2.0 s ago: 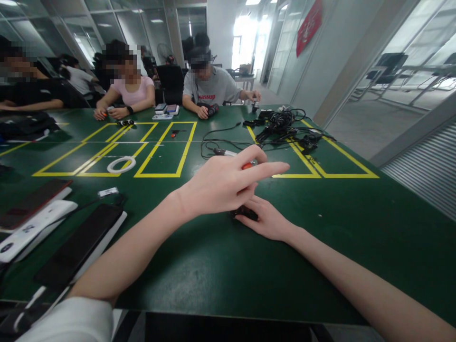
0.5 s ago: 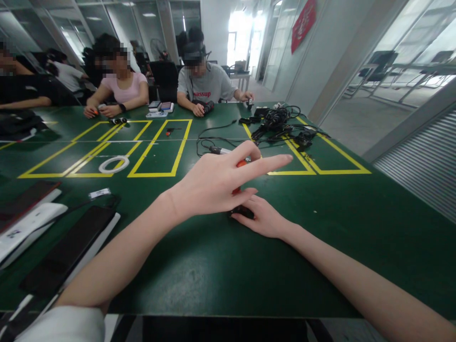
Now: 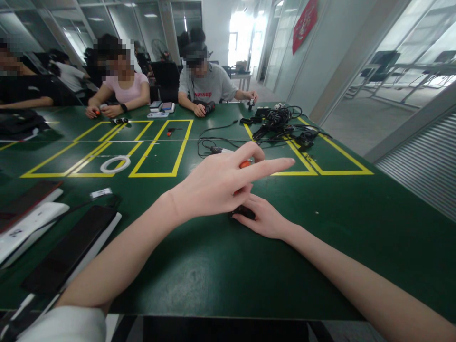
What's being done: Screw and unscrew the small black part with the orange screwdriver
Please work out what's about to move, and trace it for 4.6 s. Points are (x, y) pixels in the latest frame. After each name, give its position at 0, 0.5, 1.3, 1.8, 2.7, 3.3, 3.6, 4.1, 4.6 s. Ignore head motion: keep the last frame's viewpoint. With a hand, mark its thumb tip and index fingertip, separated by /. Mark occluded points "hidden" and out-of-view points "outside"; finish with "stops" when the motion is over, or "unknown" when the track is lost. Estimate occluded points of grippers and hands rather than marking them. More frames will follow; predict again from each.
orange and gray screwdriver: (245, 167) (240, 191) (241, 191) (244, 168) (241, 191) (240, 191) (241, 191) (247, 168) (247, 168)
left hand: (245, 180)/(283, 163) (248, 184)/(284, 167) (248, 190)/(276, 172) (245, 184)/(282, 167) (250, 185)/(284, 165) (250, 186)/(284, 167) stops

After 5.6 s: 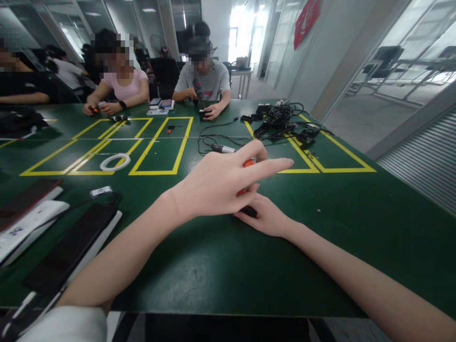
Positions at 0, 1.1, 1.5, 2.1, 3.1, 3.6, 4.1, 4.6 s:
orange and gray screwdriver: (243, 189) (248, 166) (242, 190) (242, 191) (237, 180) (239, 181) (236, 182) (239, 175)
left hand: (250, 181)/(286, 164) (250, 181)/(289, 165) (250, 184)/(287, 164) (249, 185)/(288, 162) (250, 160)/(267, 169) (257, 174)/(242, 165) (258, 153)/(241, 159) (243, 173)/(251, 161)

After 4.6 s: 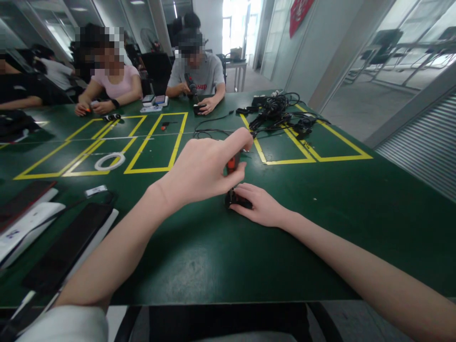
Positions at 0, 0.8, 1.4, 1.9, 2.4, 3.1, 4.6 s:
orange and gray screwdriver: (232, 167) (232, 174) stops
left hand: (236, 164)/(243, 152) (238, 173)/(257, 155) (239, 173)/(271, 157) (238, 177)/(281, 151) stops

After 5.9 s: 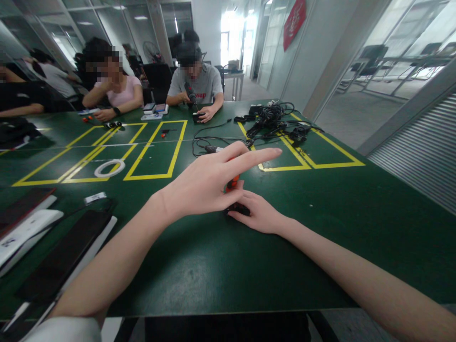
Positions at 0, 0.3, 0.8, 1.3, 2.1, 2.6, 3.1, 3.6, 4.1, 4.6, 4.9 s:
small black part: (238, 209) (238, 209) (239, 209) (240, 210) (236, 207) (237, 207) (237, 207) (237, 207) (237, 207) (227, 205) (227, 205)
left hand: (236, 182)/(277, 155) (235, 180)/(276, 156) (237, 181)/(277, 156) (237, 182)/(275, 157) (257, 170)/(241, 191) (249, 164)/(239, 173) (236, 149)/(244, 168) (243, 168)/(242, 165) (243, 169)/(243, 162) (244, 169)/(243, 161) (246, 172)/(233, 162)
right hand: (228, 213)/(228, 209) (228, 212)/(227, 209) (228, 212)/(229, 209) (228, 212)/(229, 209) (228, 212)/(229, 210) (227, 212)/(230, 210) (227, 213)/(229, 208) (228, 213)/(230, 210) (228, 214)/(229, 210) (233, 193)/(232, 182) (222, 199)/(231, 194)

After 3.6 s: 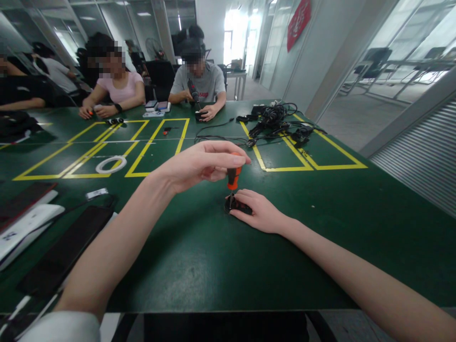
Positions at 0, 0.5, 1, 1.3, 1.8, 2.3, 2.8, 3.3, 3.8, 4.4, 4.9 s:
orange and gray screwdriver: (233, 180) (234, 180) (236, 181) (235, 180) (235, 179) (244, 176) (252, 182) (254, 177) (253, 176) (257, 173) (258, 176)
small black part: (238, 206) (238, 206) (230, 204) (230, 204) (230, 204) (228, 202) (228, 204) (227, 207) stops
left hand: (247, 166)/(246, 164) (248, 167)/(247, 160) (249, 168)/(247, 160) (250, 170)/(237, 161) (221, 197)/(232, 186) (230, 215)/(232, 207) (233, 218)/(232, 207) stops
right hand: (229, 212)/(231, 209) (229, 213)/(230, 209) (236, 192)/(234, 181) (224, 198)/(234, 192) (224, 196)/(234, 199) (235, 189)/(228, 200) (232, 197)/(242, 201) (241, 192)/(241, 196) (241, 192)/(237, 199) (242, 191)/(237, 190) (244, 192)/(238, 197)

